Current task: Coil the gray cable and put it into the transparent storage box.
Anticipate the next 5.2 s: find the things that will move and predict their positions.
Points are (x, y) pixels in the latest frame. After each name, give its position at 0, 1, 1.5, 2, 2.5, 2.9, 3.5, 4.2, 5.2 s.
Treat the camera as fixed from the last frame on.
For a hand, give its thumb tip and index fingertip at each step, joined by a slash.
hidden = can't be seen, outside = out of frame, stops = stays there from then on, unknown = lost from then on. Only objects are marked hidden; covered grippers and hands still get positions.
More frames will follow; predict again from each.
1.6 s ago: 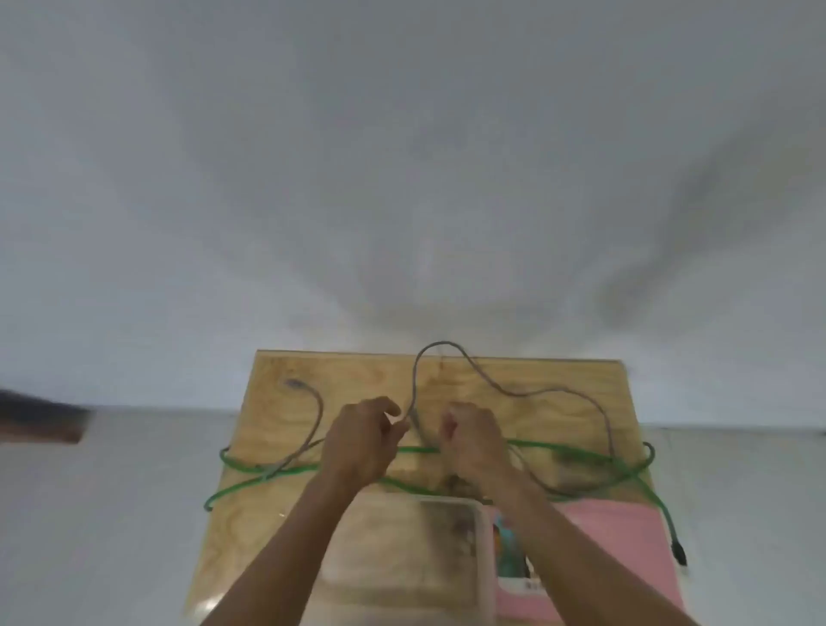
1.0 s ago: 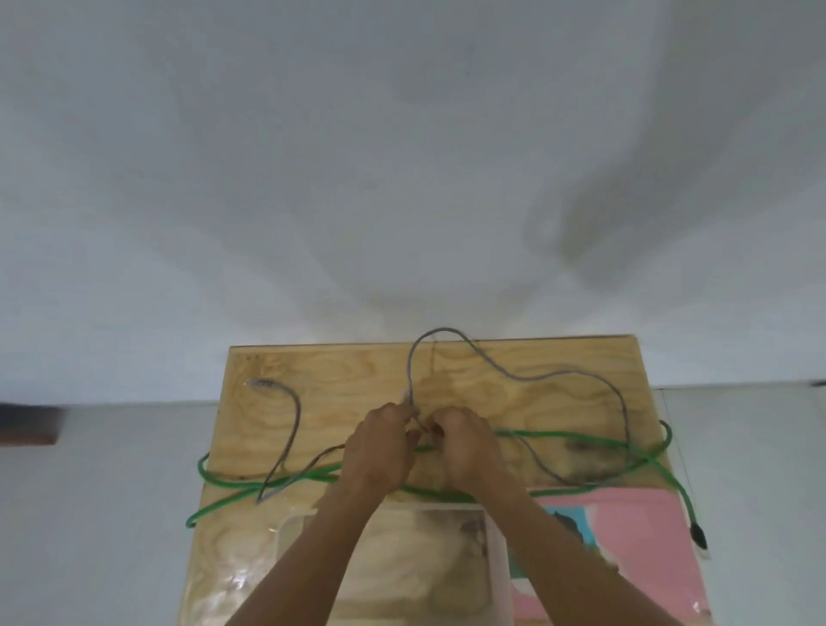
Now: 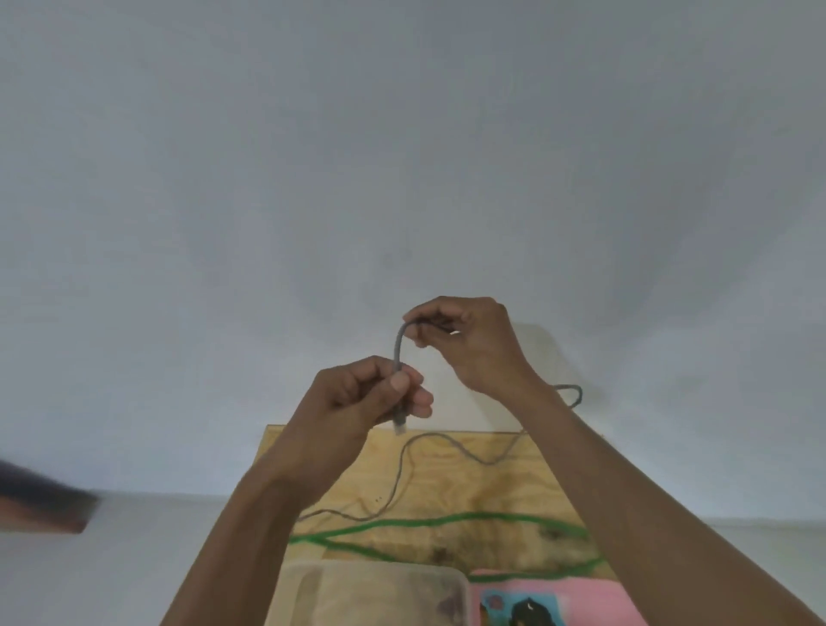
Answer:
gray cable: (497, 457) (365, 448) (341, 376) (445, 374) (307, 312) (336, 329) (326, 323) (347, 365) (327, 348)
left hand: (401, 375)/(417, 385) (275, 324)/(295, 292) (285, 318)/(319, 347) (312, 331)/(350, 362) (297, 254)/(318, 245) (297, 282)/(346, 356) (288, 256)/(344, 269) (325, 308)/(359, 350) (280, 287)/(359, 354)
right hand: (407, 328)/(405, 321) (286, 375)/(284, 381) (281, 379)/(271, 380) (294, 289)/(332, 284) (301, 364)/(284, 360) (313, 316)/(309, 298) (310, 363)/(288, 368) (345, 292)/(341, 294) (307, 344)/(320, 347)

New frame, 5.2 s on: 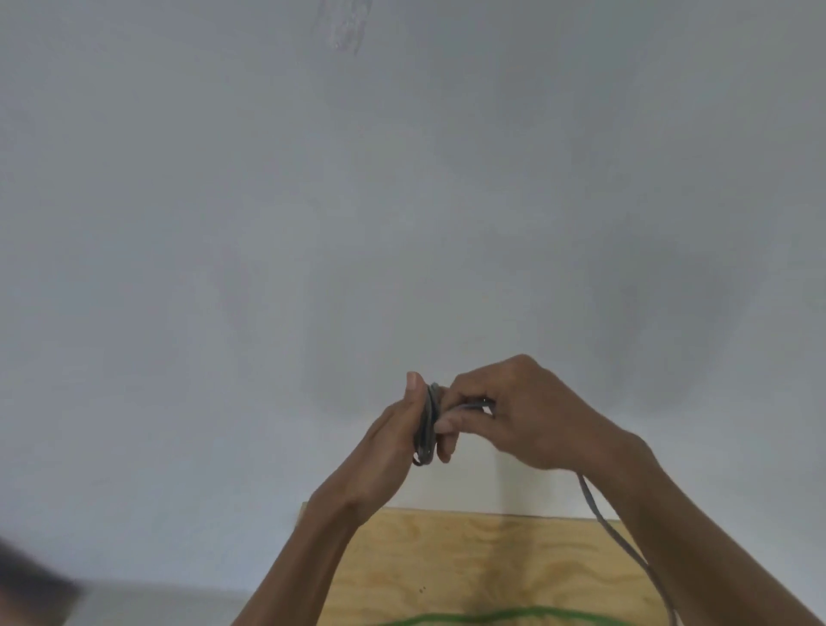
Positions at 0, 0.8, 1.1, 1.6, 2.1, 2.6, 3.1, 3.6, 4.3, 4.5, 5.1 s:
gray cable: (427, 423) (438, 364) (445, 375) (429, 396) (464, 433) (450, 378) (452, 423) (423, 354) (449, 403) (457, 406) (460, 422)
left hand: (417, 371)/(460, 429) (408, 310)/(470, 329) (414, 322)/(469, 339) (417, 339)/(462, 381) (451, 367)/(505, 421) (447, 333)/(477, 346) (445, 362)/(484, 424) (397, 306)/(454, 331) (433, 350)/(457, 438) (464, 355)/(451, 436) (450, 344)/(443, 408)
right hand: (435, 418)/(443, 421) (453, 401)/(443, 429) (454, 415)/(443, 437) (447, 450)/(448, 467) (463, 381)/(474, 369) (448, 412)/(450, 448) (456, 379)/(463, 365) (437, 423)/(421, 424) (458, 360)/(456, 390) (469, 359)/(461, 384) (468, 361)/(455, 383)

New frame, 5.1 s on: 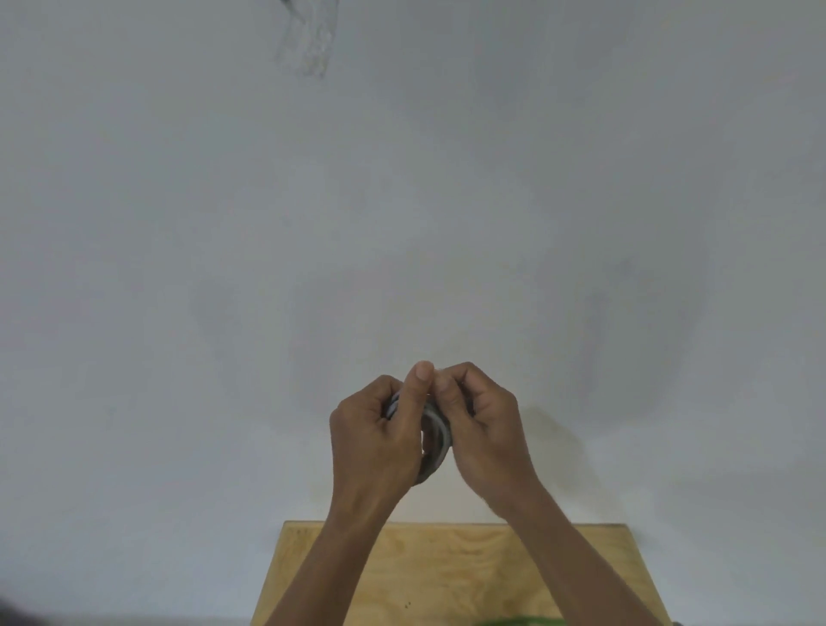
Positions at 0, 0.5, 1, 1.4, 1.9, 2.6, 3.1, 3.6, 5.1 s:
gray cable: (431, 436) (416, 421) (415, 436) (407, 429) (382, 406) (371, 410) (381, 397) (381, 391) (410, 430)
left hand: (419, 359)/(415, 423) (378, 351)/(376, 411) (378, 366)/(375, 428) (370, 369)/(374, 424) (342, 378)/(345, 422) (321, 374)/(350, 411) (353, 350)/(371, 388) (338, 355)/(371, 390) (380, 380)/(395, 424)
right hand: (438, 375)/(427, 397) (429, 388)/(412, 391) (425, 385)/(411, 396) (409, 402)/(392, 391) (379, 458)/(380, 442) (378, 468)/(373, 444) (400, 444)/(397, 419) (400, 433)/(398, 410) (432, 427)/(433, 425)

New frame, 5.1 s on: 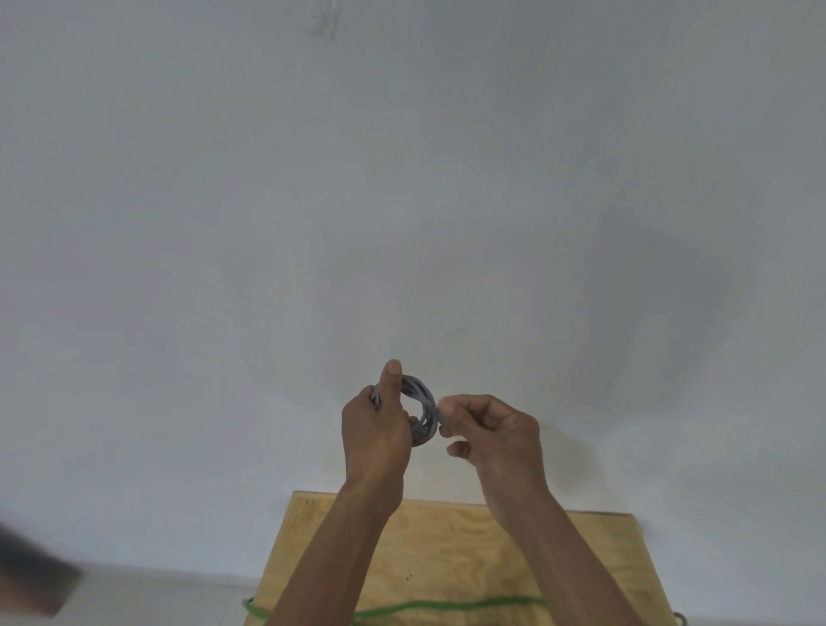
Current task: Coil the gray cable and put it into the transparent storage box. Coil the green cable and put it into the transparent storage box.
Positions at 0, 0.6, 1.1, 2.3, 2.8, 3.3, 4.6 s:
gray cable: (417, 409) (444, 429) (434, 509) outside outside stops
left hand: (389, 359)/(403, 403) (431, 388)/(438, 436) (410, 463)/(427, 482) outside outside outside (286, 617)/(297, 598)
right hand: (439, 408)/(440, 405) (461, 436)/(458, 422) (452, 501)/(459, 486) outside outside outside (368, 598)/(367, 589)

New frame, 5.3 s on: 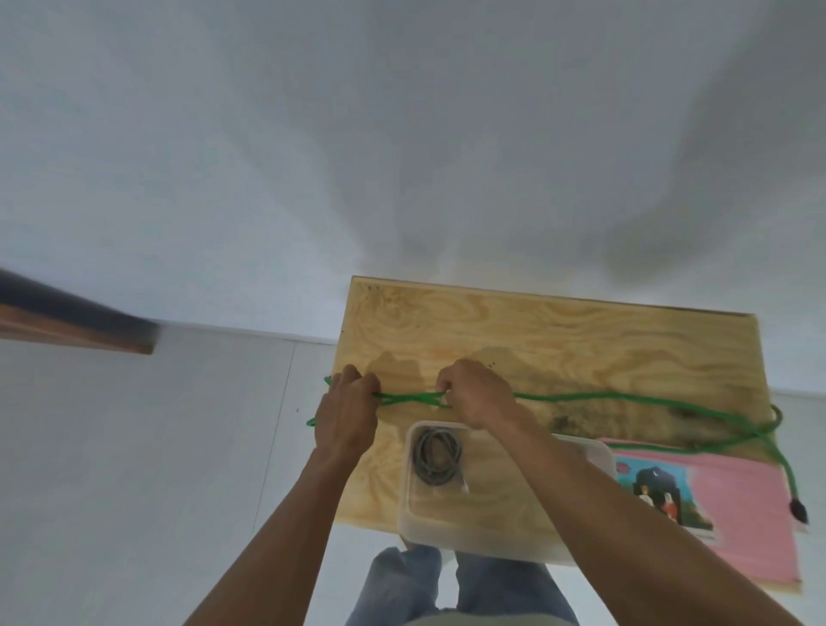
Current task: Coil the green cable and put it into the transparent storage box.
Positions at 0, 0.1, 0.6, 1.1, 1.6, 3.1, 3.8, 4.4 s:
green cable: (549, 398) (549, 392) (421, 256) (492, 274) (578, 194) (772, 277) outside outside
left hand: (364, 397)/(374, 391) (367, 386)/(372, 380) (326, 340)/(334, 352) (353, 323)/(375, 339) (593, 253)/(623, 271) outside outside unknown
right hand: (450, 392)/(439, 390) (448, 380)/(440, 376) (430, 271)/(428, 264) (525, 242)/(547, 169) (628, 376)/(627, 354) (719, 284)/(667, 229) outside outside

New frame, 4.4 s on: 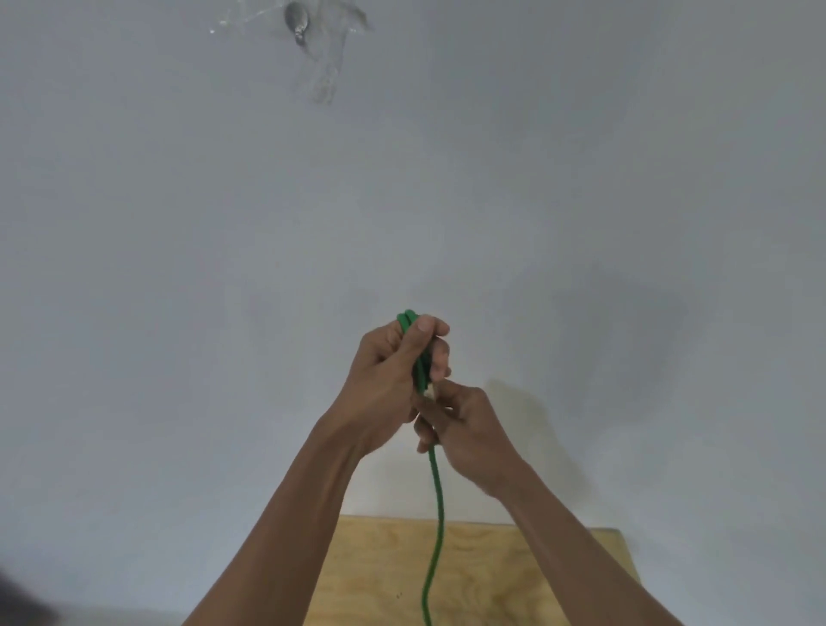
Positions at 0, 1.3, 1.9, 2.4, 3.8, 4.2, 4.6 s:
green cable: (422, 374) (409, 358) (413, 409) (430, 428) (397, 445) (411, 433) (382, 408)
left hand: (430, 317)/(450, 339) (412, 301)/(434, 327) (410, 359)/(433, 431) (443, 368)/(461, 414) (411, 373)/(400, 450) (384, 358)/(415, 425) (343, 362)/(375, 403)
right hand: (415, 394)/(408, 414) (406, 425)/(388, 416) (412, 405)/(427, 380) (425, 406)/(428, 417) (391, 419)/(408, 412) (397, 401)/(403, 393) (386, 413)/(394, 407)

